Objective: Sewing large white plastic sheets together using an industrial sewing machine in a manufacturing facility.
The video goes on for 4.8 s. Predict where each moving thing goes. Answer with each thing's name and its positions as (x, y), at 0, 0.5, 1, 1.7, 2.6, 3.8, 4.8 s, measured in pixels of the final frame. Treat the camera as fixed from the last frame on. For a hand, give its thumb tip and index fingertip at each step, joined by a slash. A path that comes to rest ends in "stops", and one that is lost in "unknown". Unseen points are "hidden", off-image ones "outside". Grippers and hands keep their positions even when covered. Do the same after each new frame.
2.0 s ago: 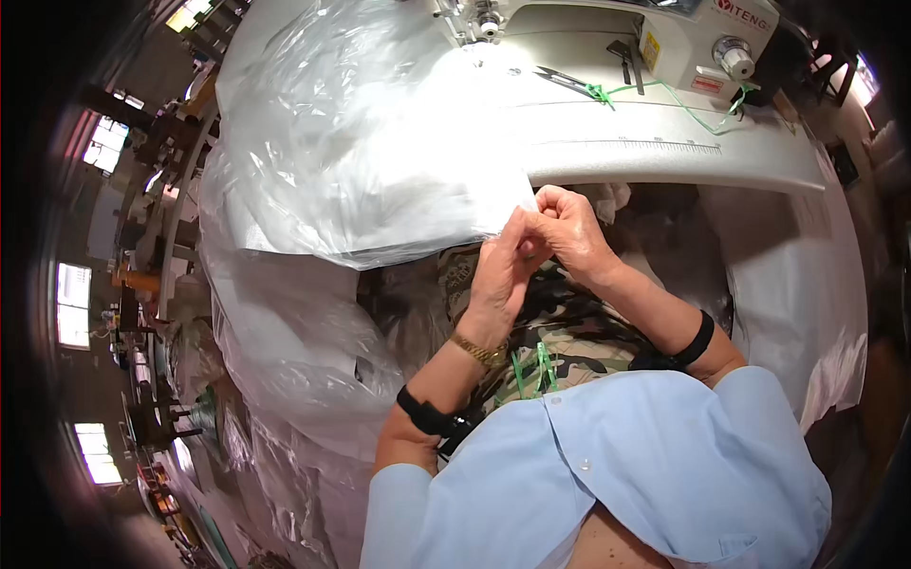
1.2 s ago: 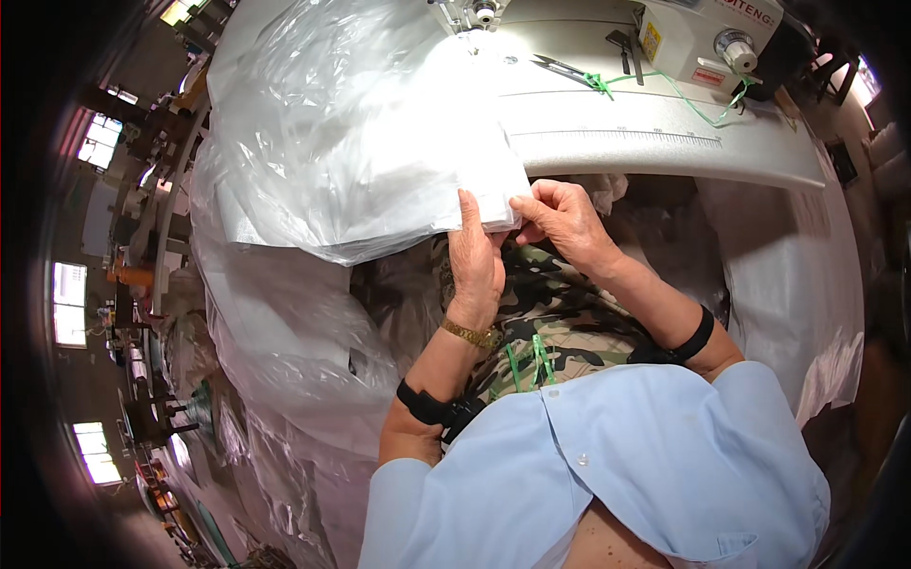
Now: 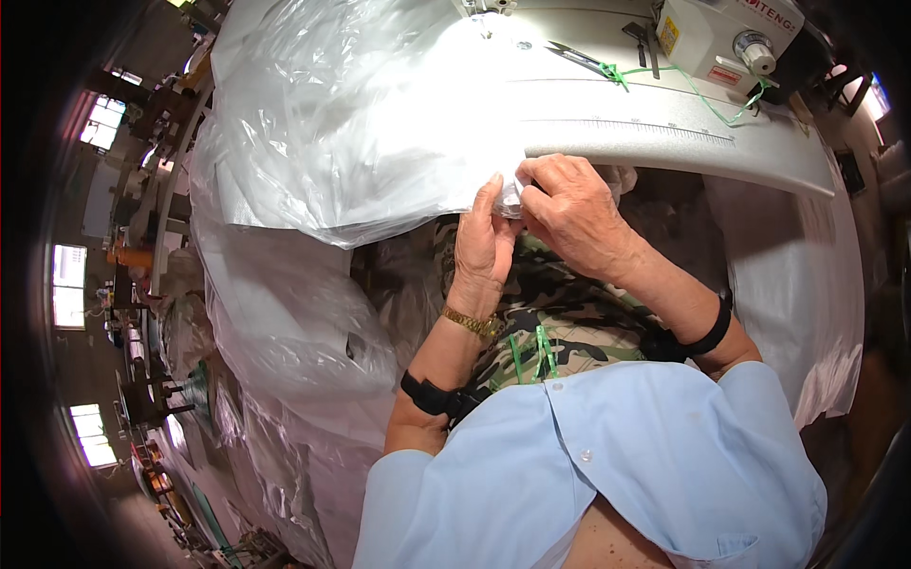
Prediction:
large translucent plastic bag: (349, 128) (353, 118) (345, 96) (332, 84) (311, 83) (306, 85) (303, 70)
black thread snips on green string: (581, 58) (581, 58) (581, 58) (581, 58) (581, 58) (516, 75) (482, 56)
left hand: (507, 185)/(504, 170) (526, 201)/(532, 198) (498, 201)/(506, 190) (478, 191)/(487, 189) (480, 83)/(480, 83) (394, 73)/(402, 70) (402, 81)/(402, 78)
right hand: (533, 215)/(534, 202) (510, 161)/(516, 186) (500, 166)/(513, 189) (490, 103)/(500, 85) (497, 85)/(495, 79) (528, 81)/(539, 76) (486, 70)/(501, 65)

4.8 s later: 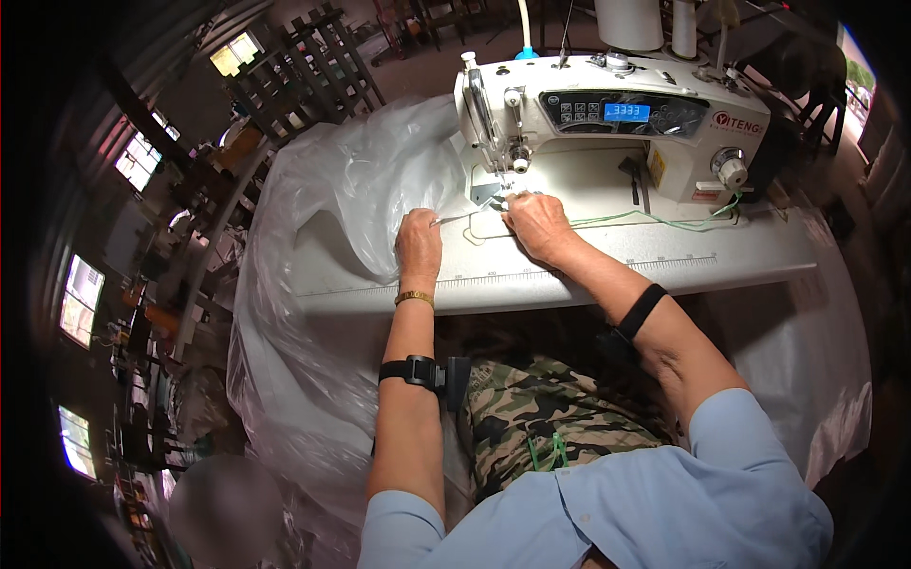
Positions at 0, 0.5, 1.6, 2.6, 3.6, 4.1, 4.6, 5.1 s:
large translucent plastic bag: (349, 199) (336, 196) (415, 299) (350, 328) (411, 305) (438, 303) (413, 332) (427, 340)
black thread snips on green string: (501, 202) (539, 199) (588, 200) stops
left hand: (434, 220)/(433, 216) (419, 216)/(418, 212) (327, 245)/(326, 229) (152, 472)/(121, 438) (219, 333)/(208, 339) (281, 346)/(274, 345) (221, 406)/(202, 383) (456, 249)/(452, 232)
right hand: (504, 214)/(516, 208) (539, 209)/(551, 207) (598, 355)/(583, 332) (599, 310)/(581, 295) (665, 286)/(633, 278) (659, 293)/(634, 282) (549, 288)/(537, 296) (566, 280)/(551, 291)

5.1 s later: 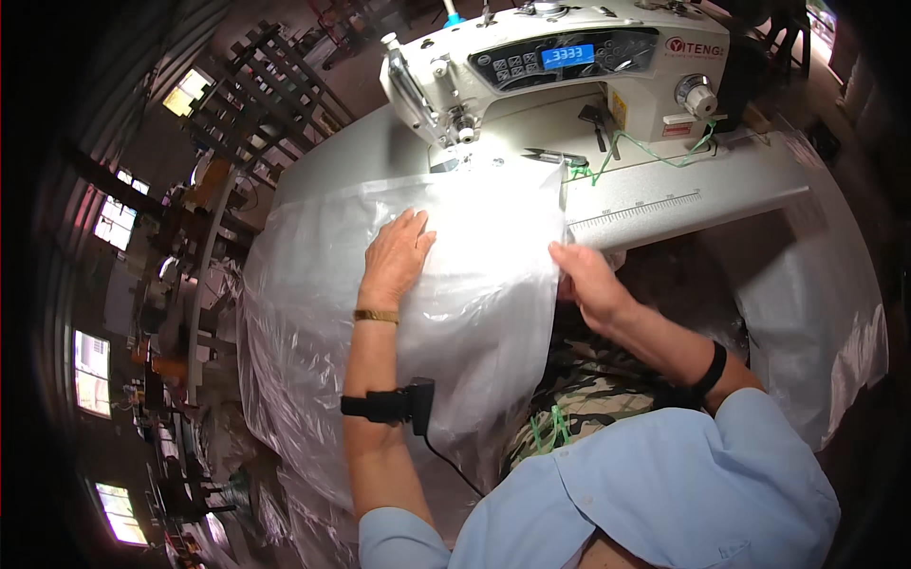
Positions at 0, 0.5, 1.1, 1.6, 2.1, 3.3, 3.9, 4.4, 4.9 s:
large translucent plastic bag: (413, 334) (453, 318) (550, 293) stops
white woven plastic sheet: (811, 299) (811, 299) (816, 311) (818, 314) (818, 316) (819, 290) (860, 292) (865, 315) (814, 322)
left hand: (431, 234)/(424, 217) (456, 221)/(444, 206) (499, 293)/(497, 258) (524, 304)/(523, 268) (537, 314)/(533, 280) (535, 326)/(534, 297) (662, 327)/(653, 267) (694, 341)/(715, 335) (706, 388)/(732, 345)
right hand: (548, 245)/(535, 260) (557, 312)/(548, 310) (775, 365)/(800, 330) (771, 338)/(788, 307) (766, 331)/(787, 306) (835, 279)/(829, 284) (758, 385)/(744, 368) (720, 400)/(709, 404) (840, 262)/(835, 238)

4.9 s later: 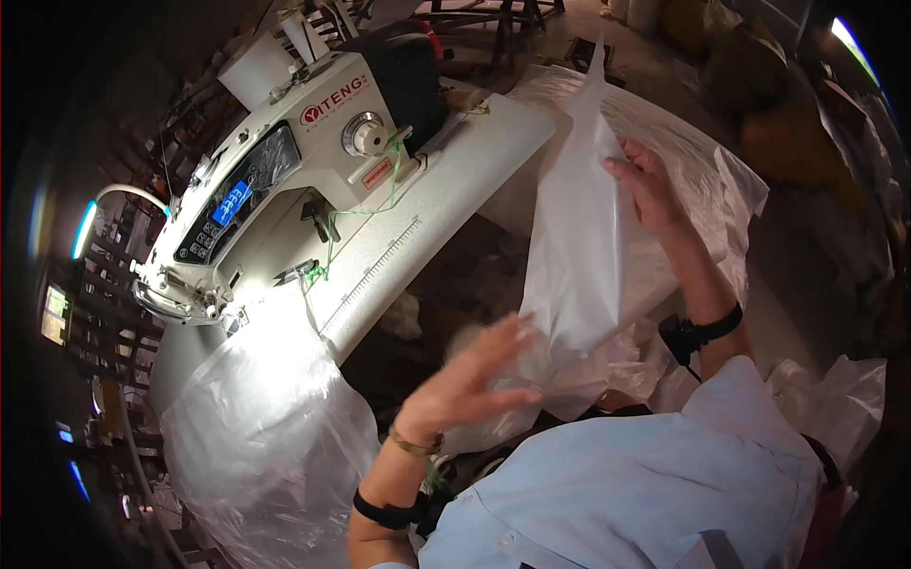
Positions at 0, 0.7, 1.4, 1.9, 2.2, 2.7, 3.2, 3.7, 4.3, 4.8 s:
large translucent plastic bag: (263, 441) (263, 441) (263, 441) (263, 441) (263, 441) (263, 441) (183, 451) (189, 451) (175, 505) (182, 515)
white woven plastic sheet: (591, 256) (421, 171) (249, 360) (164, 482) (272, 509) (305, 513) (285, 497) (286, 500) (298, 512) (294, 510)
left hand: (518, 388)/(524, 332) (291, 321)/(307, 304) (195, 474)/(197, 452) unknown
right hand: (609, 163)/(595, 144) (677, 178)/(689, 183) (668, 80)/(657, 64) (135, 374)/(134, 388) (292, 440)/(288, 438) (345, 430)/(353, 432) (297, 303)/(296, 298) (297, 298)/(299, 289) (255, 388)/(235, 375) (245, 386)/(252, 385)

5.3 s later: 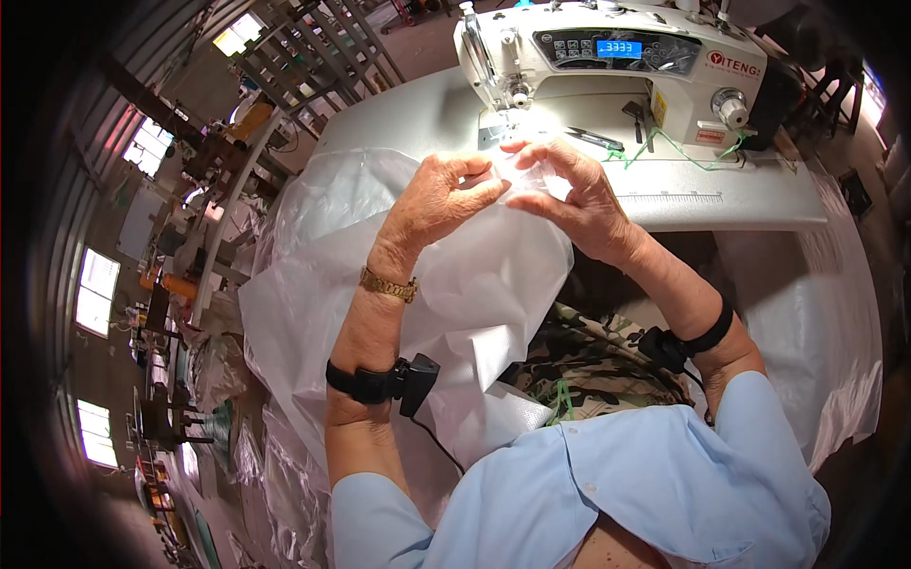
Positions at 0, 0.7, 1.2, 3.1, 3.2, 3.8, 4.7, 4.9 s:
large translucent plastic bag: (327, 206) (314, 213) (319, 216) (287, 256) (291, 251) (334, 208) (337, 193) (337, 189)
white woven plastic sheet: (434, 306) (434, 306) (439, 299) (458, 291) (463, 288) (473, 294) (453, 305) (453, 298)
left hand: (503, 184)/(487, 188) (500, 191)/(474, 190) (487, 162)/(476, 174) (473, 106)/(466, 116) (477, 106)/(469, 117) (505, 129)/(489, 154) (520, 141)/(518, 160) (519, 133)/(506, 151)
right hand: (511, 202)/(515, 160) (519, 164)/(522, 172) (499, 148)/(500, 159) (532, 244)/(554, 195) (538, 205)/(568, 143) (506, 159)/(517, 199) (532, 200)/(534, 148) (536, 206)/(537, 186)

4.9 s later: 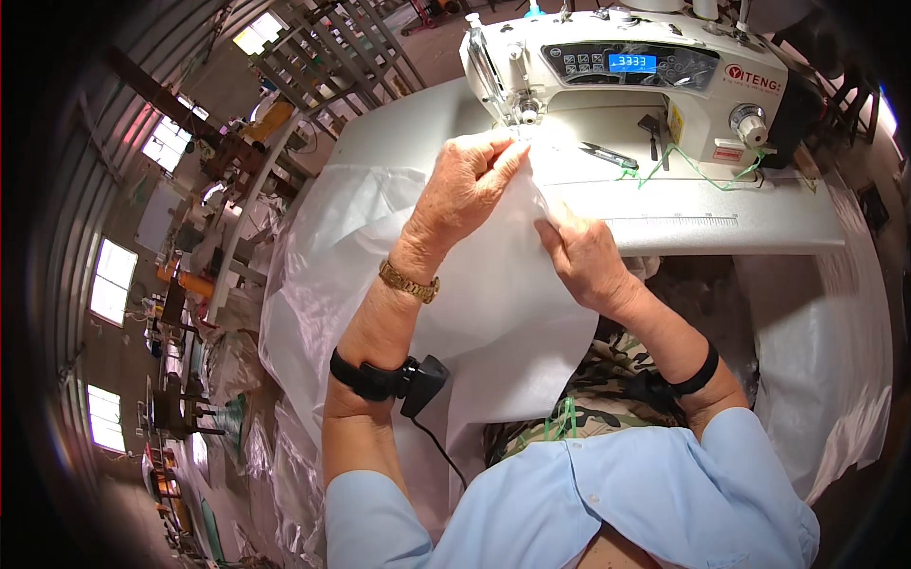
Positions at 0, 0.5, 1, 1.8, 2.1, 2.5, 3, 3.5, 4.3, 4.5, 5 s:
large translucent plastic bag: (335, 220) (336, 209) (330, 220) (342, 209) (342, 209) (341, 206) (357, 196) (364, 185) (367, 181) (362, 186) (357, 186)
white woven plastic sheet: (455, 320) (468, 306) (459, 295) (420, 307) (412, 292) (414, 292) (423, 273) (421, 265) (415, 265) (411, 270) (403, 277)
left hand: (525, 154)/(511, 172) (521, 142)/(517, 156) (523, 146)/(518, 161) (533, 159)/(519, 166) (527, 162)/(521, 167) (554, 206)/(542, 181) (536, 205)/(524, 175) (533, 190)/(523, 168) (527, 194)/(521, 173) (523, 198)/(519, 177) (519, 184)/(514, 168)
right hand: (542, 228)/(544, 207) (542, 186)/(529, 188) (526, 168)/(528, 163) (541, 171)/(547, 170) (541, 182)/(537, 178) (543, 182)/(539, 173) (531, 184)/(526, 169) (533, 172)/(540, 172) (533, 129)/(533, 130) (529, 129)/(529, 125) (533, 154)/(537, 144)

